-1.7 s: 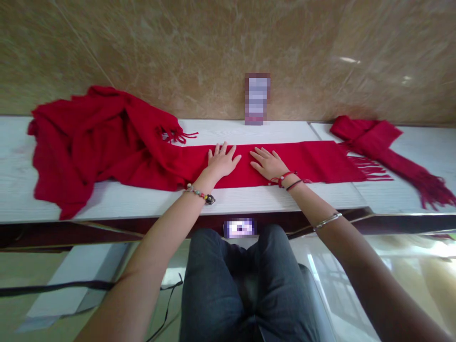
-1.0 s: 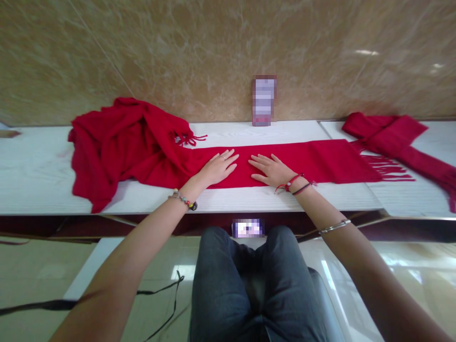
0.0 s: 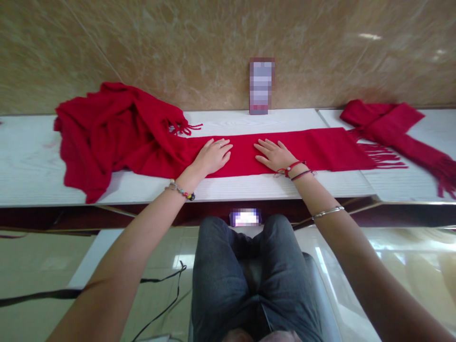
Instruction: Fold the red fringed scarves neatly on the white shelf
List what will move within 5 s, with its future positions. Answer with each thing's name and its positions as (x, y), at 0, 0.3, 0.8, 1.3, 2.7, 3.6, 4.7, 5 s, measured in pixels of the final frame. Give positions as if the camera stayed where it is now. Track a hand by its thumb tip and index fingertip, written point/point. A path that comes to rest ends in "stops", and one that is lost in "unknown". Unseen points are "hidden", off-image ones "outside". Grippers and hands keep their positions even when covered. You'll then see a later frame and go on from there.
long flat red fringed scarf: (258, 154) (258, 154) (258, 155) (259, 155) (260, 155) (250, 155) (245, 156) (245, 155)
left hand: (229, 153)/(233, 146) (196, 148)/(200, 140) (171, 166)/(179, 156) (157, 163)/(174, 158) (192, 159)/(192, 149) (138, 115)/(133, 112) (159, 135)/(168, 136) (196, 169)/(200, 156)
right hand: (256, 156)/(253, 144) (256, 158)/(253, 146) (256, 157)/(253, 146) (257, 156)/(254, 146) (250, 165)/(243, 154) stops

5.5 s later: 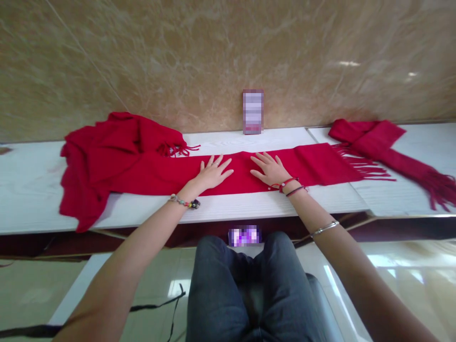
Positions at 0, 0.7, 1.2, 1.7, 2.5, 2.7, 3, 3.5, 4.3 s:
left hand: (232, 170)/(230, 158) (242, 165)/(245, 156) (231, 164)/(225, 154) (229, 175)/(227, 156) (226, 190)/(226, 186) (228, 192)/(227, 186) (228, 192)/(230, 186) stops

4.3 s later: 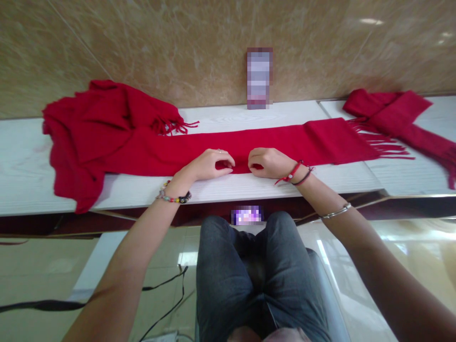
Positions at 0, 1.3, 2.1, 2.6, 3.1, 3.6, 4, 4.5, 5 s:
left hand: (232, 170)/(234, 169) (232, 165)/(233, 166) (233, 171)/(233, 173) (232, 179)/(242, 172) (232, 179)/(241, 175) (234, 169)/(240, 156) (227, 158)/(225, 143) (227, 158)/(224, 144) unknown
right hand: (252, 167)/(251, 172) (250, 164)/(249, 167) (251, 172)/(250, 175) (251, 171)/(246, 152) (250, 169)/(246, 150) (276, 168)/(270, 153) (245, 158)/(242, 142) (286, 152)/(281, 146) (244, 147)/(244, 135)

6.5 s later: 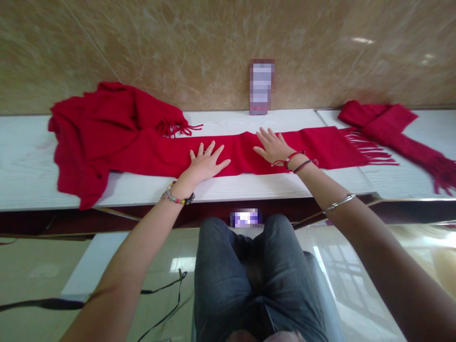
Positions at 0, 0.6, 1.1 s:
right hand: (253, 150)/(255, 135) (248, 155)/(246, 144) (247, 157)/(241, 150)

